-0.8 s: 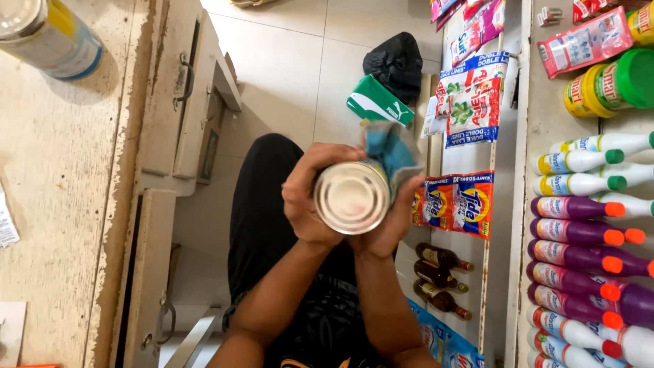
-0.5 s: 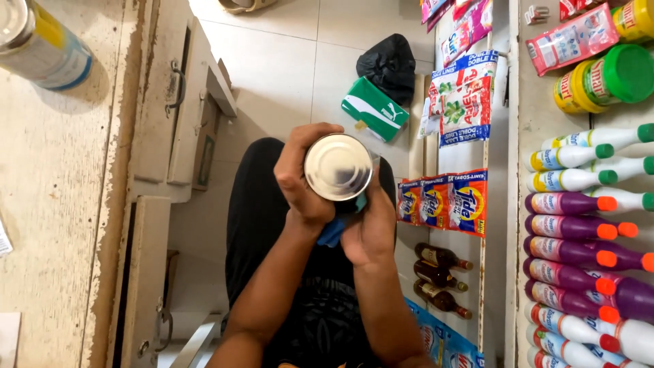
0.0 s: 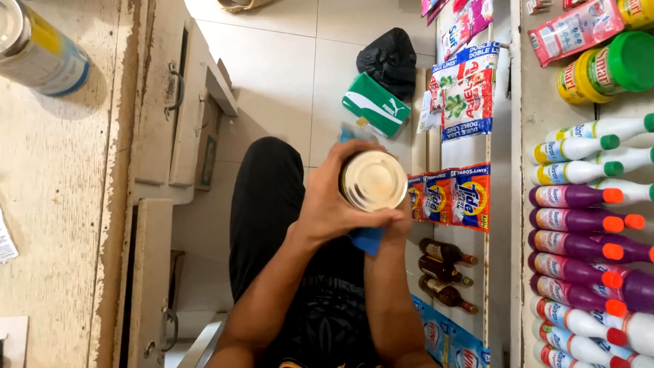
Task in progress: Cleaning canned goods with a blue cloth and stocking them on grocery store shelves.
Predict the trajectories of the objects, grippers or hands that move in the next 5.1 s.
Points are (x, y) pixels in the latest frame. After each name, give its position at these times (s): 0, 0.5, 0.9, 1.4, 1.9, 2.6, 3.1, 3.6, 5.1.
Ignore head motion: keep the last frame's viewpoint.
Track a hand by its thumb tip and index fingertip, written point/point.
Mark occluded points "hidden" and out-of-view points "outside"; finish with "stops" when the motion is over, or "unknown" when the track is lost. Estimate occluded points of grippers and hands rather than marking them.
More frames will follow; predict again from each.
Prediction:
yellow and blue Cow Bell milk can: (372, 182) (383, 176) (353, 135) (344, 134) (340, 151) (393, 144) (610, 71) outside outside
blue and grey cloth: (366, 233) (378, 223) (370, 208) (410, 184) (379, 168) (429, 180) (514, 193) (478, 213) (474, 206)
left hand: (403, 214)/(370, 142) (405, 207)/(372, 139) (385, 161)/(334, 104) (346, 141)/(317, 95) (315, 143)/(334, 103) (394, 135)/(386, 127) (612, 105)/(604, 60) outside outside
right hand: (387, 160)/(373, 142) (397, 154)/(372, 138) (407, 168)/(376, 154) (433, 201)/(410, 198) (390, 188)/(366, 176) (476, 176)/(454, 147) (571, 206)/(551, 178) (519, 224)/(496, 200) (517, 216)/(489, 195)

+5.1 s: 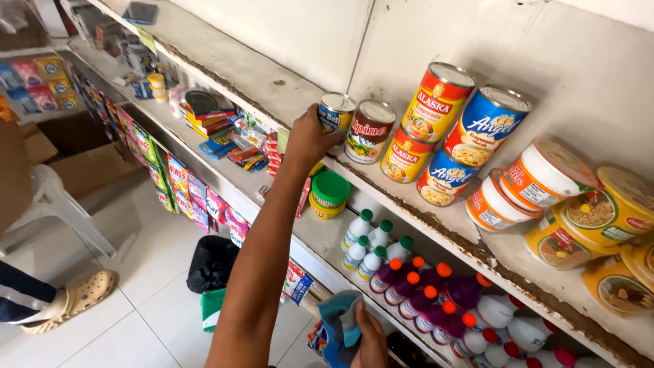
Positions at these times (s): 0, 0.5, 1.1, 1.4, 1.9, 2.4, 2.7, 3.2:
blue and grey cloth: (340, 325) (336, 317) (299, 358) outside outside outside outside (248, 354)
left hand: (340, 140)/(324, 110) (332, 152)/(299, 113) outside outside outside outside outside outside
right hand: (365, 304)/(342, 304) (358, 302)/(342, 303) (310, 327)/(287, 332) outside outside outside outside outside/(243, 348)

